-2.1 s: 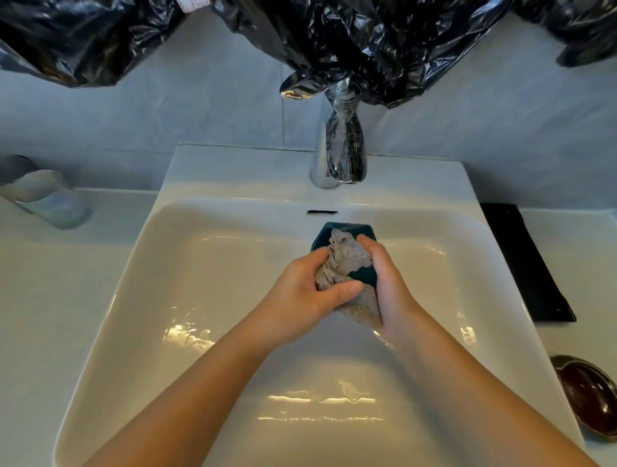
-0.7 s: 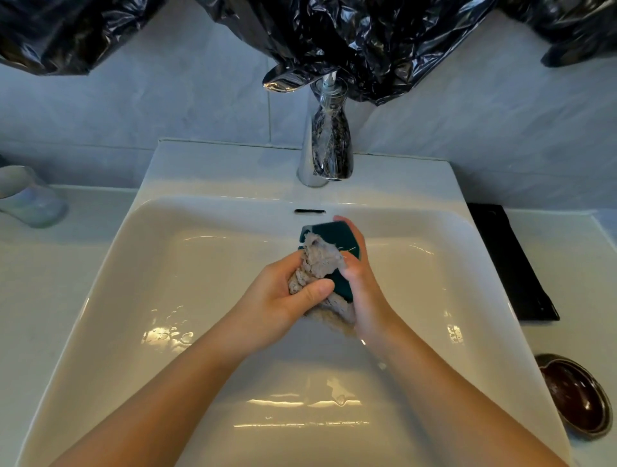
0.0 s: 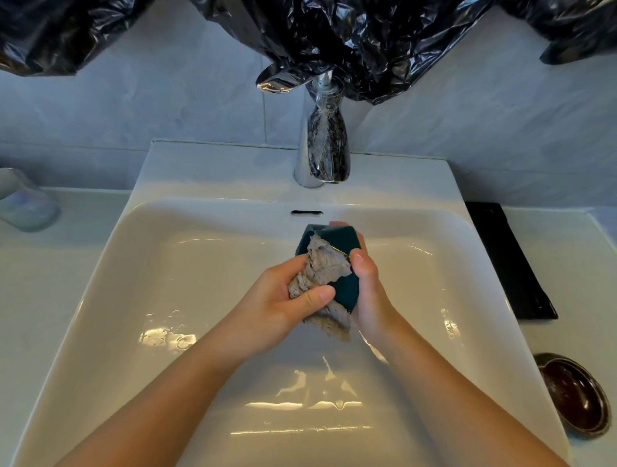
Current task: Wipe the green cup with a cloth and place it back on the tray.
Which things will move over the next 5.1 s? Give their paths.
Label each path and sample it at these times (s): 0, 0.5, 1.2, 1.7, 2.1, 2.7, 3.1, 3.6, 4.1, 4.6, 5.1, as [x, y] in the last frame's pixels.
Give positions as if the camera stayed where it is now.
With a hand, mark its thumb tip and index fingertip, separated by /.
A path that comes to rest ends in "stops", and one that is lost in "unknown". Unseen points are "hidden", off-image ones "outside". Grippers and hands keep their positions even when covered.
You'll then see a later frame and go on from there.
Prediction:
green faceted ceramic cup: [336, 262] [336, 264] [335, 269] [329, 260] [331, 257] [334, 276] [340, 278] [341, 282] [334, 281] [343, 275] [340, 280]
grey cloth: [320, 279] [316, 279] [314, 280] [309, 273] [309, 268] [300, 254] [320, 248] [320, 245] [318, 259] [324, 254] [321, 255]
left hand: [336, 289]/[343, 268] [333, 289]/[340, 267] [331, 287]/[338, 268] [324, 276]/[333, 261] [323, 274]/[332, 256] [299, 238]/[306, 245] [315, 265]/[327, 241] [300, 254]/[306, 242] [301, 271]/[314, 250] [300, 290]/[331, 253] [293, 309]/[338, 267]
right hand: [345, 251]/[318, 238] [340, 240]/[308, 238] [341, 242]/[302, 251] [333, 254]/[327, 220] [328, 254]/[325, 215] [338, 247]/[316, 233] [354, 240]/[310, 241] [354, 241]/[305, 243] [350, 244]/[304, 252] [358, 238]/[311, 243] [356, 241]/[308, 249]

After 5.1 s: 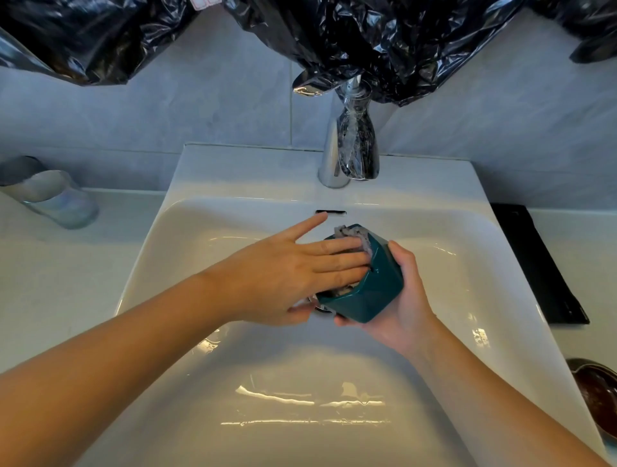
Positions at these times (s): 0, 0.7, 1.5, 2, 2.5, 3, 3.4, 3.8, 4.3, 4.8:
green faceted ceramic cup: [366, 276] [356, 273] [348, 261] [361, 266] [349, 273] [348, 271] [365, 252] [345, 249] [322, 263] [311, 288]
grey cloth: [347, 252] [323, 277] [323, 274] [343, 251] [340, 267] [325, 280] [278, 246] [274, 253] [267, 245] [273, 239]
left hand: [319, 304]/[364, 264] [338, 315]/[357, 279] [343, 288]/[353, 265] [334, 264]/[336, 236] [330, 270]/[337, 264] [329, 261]/[342, 276] [265, 244]/[289, 244] [275, 222]/[303, 237] [295, 231]/[307, 234] [305, 245]/[305, 240]
right hand: [382, 239]/[334, 246] [356, 268]/[352, 228] [346, 249]/[330, 242] [385, 236]/[330, 239] [362, 245]/[316, 253] [347, 270]/[346, 225] [394, 237]/[346, 224] [384, 226]/[314, 233] [347, 249]/[338, 231] [330, 262]/[315, 239]

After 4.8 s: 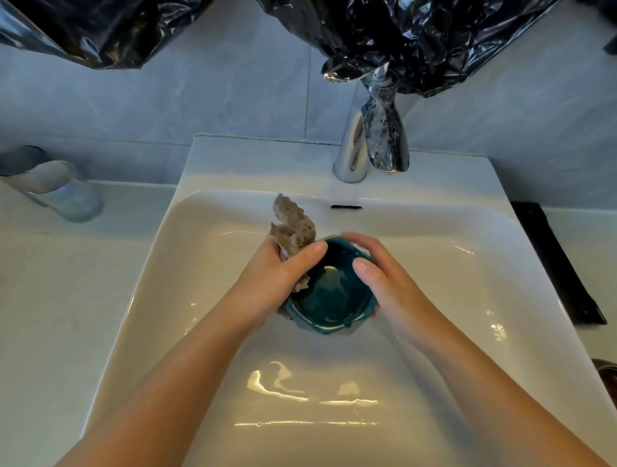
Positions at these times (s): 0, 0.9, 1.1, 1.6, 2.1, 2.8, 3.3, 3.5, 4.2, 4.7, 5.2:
green faceted ceramic cup: [332, 285] [328, 275] [335, 261] [333, 294] [340, 269] [338, 269] [336, 316] [336, 279] [329, 302] [322, 332] [321, 303]
grey cloth: [291, 234] [279, 233] [274, 235] [300, 243] [291, 242] [293, 248] [309, 263] [292, 248] [300, 257] [310, 271] [290, 254]
left hand: [327, 241]/[323, 236] [312, 229]/[315, 224] [302, 224]/[311, 220] [337, 259]/[334, 243] [322, 245]/[319, 225] [324, 241]/[326, 227] [347, 271]/[350, 254] [325, 238]/[320, 229] [337, 262]/[332, 252] [349, 289]/[347, 274] [332, 267]/[330, 260]
right hand: [353, 259]/[335, 235] [357, 248]/[348, 233] [362, 249]/[356, 220] [353, 258]/[335, 237] [366, 253]/[360, 245] [362, 251]/[357, 237] [350, 273]/[330, 269] [356, 256]/[346, 254] [346, 267]/[333, 269] [337, 287]/[327, 308] [344, 268]/[316, 266]

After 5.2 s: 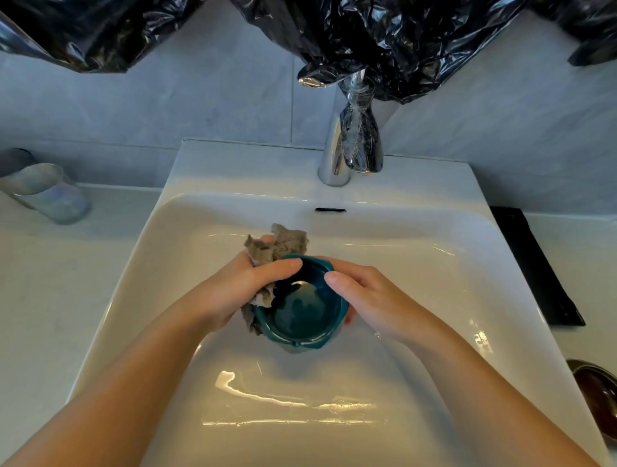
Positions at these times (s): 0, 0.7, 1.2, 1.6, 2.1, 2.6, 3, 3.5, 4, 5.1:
green faceted ceramic cup: [301, 302] [315, 281] [324, 272] [328, 272] [337, 262] [330, 263] [326, 275] [357, 251] [367, 250] [324, 274]
grey cloth: [272, 253] [259, 265] [295, 232] [304, 230] [270, 221] [297, 239] [304, 245] [326, 257] [324, 259] [278, 261]
left hand: [312, 266]/[312, 260] [257, 206]/[281, 232] [290, 233]/[305, 218] [292, 245]/[315, 218] [244, 242]/[267, 219] [299, 244]/[300, 208] [290, 249]/[314, 220] [305, 265]/[334, 238] [307, 266]/[329, 242] [280, 233]/[271, 209]
right hand: [324, 268]/[297, 266] [304, 300]/[318, 236] [324, 267]/[300, 250] [323, 267]/[312, 245] [342, 249]/[322, 244] [327, 256]/[316, 238] [322, 267]/[316, 243] [371, 233]/[334, 230] [392, 227]/[337, 231] [336, 263]/[301, 257]

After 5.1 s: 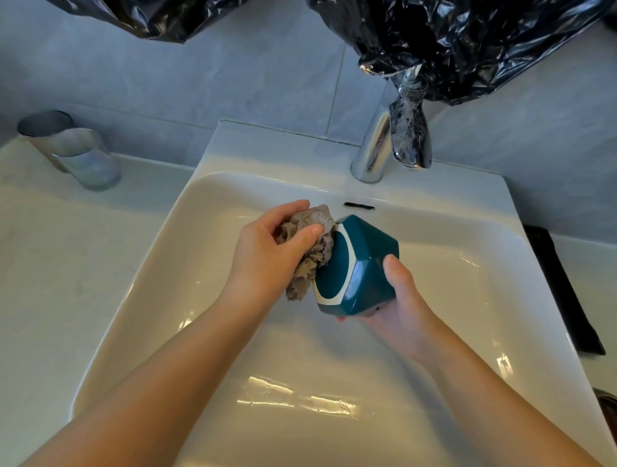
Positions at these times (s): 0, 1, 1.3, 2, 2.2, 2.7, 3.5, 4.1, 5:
green faceted ceramic cup: [355, 266] [380, 246] [375, 255] [382, 250] [370, 256] [376, 246] [329, 280] [306, 284] [489, 285]
grey cloth: [308, 248] [327, 255] [346, 253] [349, 259] [341, 249] [336, 259] [119, 223] [124, 276] [105, 276]
left hand: [314, 221]/[306, 195] [327, 234]/[341, 217] [347, 241]/[359, 218] [346, 254]/[358, 230] [329, 252]/[342, 235] [324, 263]/[346, 241] [120, 212]/[129, 186] [134, 243]/[132, 220] [478, 289]/[453, 274]
right hand: [372, 255]/[331, 247] [414, 236]/[366, 226] [389, 242]/[345, 229] [397, 236]/[353, 226] [394, 236]/[345, 228] [399, 228]/[345, 225] [373, 253]/[318, 253] [339, 267]/[311, 265] [435, 332]/[500, 204]

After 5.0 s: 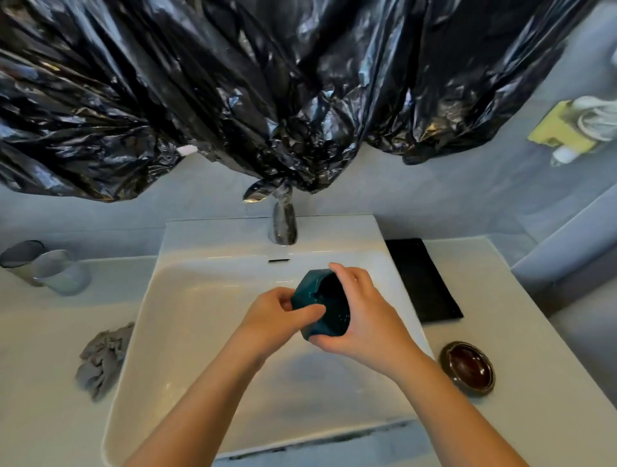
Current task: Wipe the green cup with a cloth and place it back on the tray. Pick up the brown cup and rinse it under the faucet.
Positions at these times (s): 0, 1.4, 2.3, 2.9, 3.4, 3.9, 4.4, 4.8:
green faceted ceramic cup: [323, 304] [416, 262] [417, 252] stops
brown round ceramic cup: [468, 368] [468, 368] [468, 368] [470, 367] [487, 334] [309, 307] [282, 274] [283, 273]
chrome faucet lever: [260, 191] [260, 191] [260, 191] [260, 191] [260, 191] [260, 191] [265, 189] [270, 182]
left hand: [322, 307]/[315, 301] [401, 259]/[392, 259] [424, 273]/[410, 269] [452, 367]/[436, 355] [461, 325]/[458, 318] [254, 256]/[246, 238] [248, 198]/[266, 184] [245, 191]/[270, 179]
right hand: [304, 334]/[325, 261] [432, 258]/[426, 264] [452, 275]/[447, 273] [479, 365]/[469, 347] [496, 336]/[484, 317] [324, 299]/[316, 294] [299, 270]/[292, 259] [302, 270]/[293, 261]

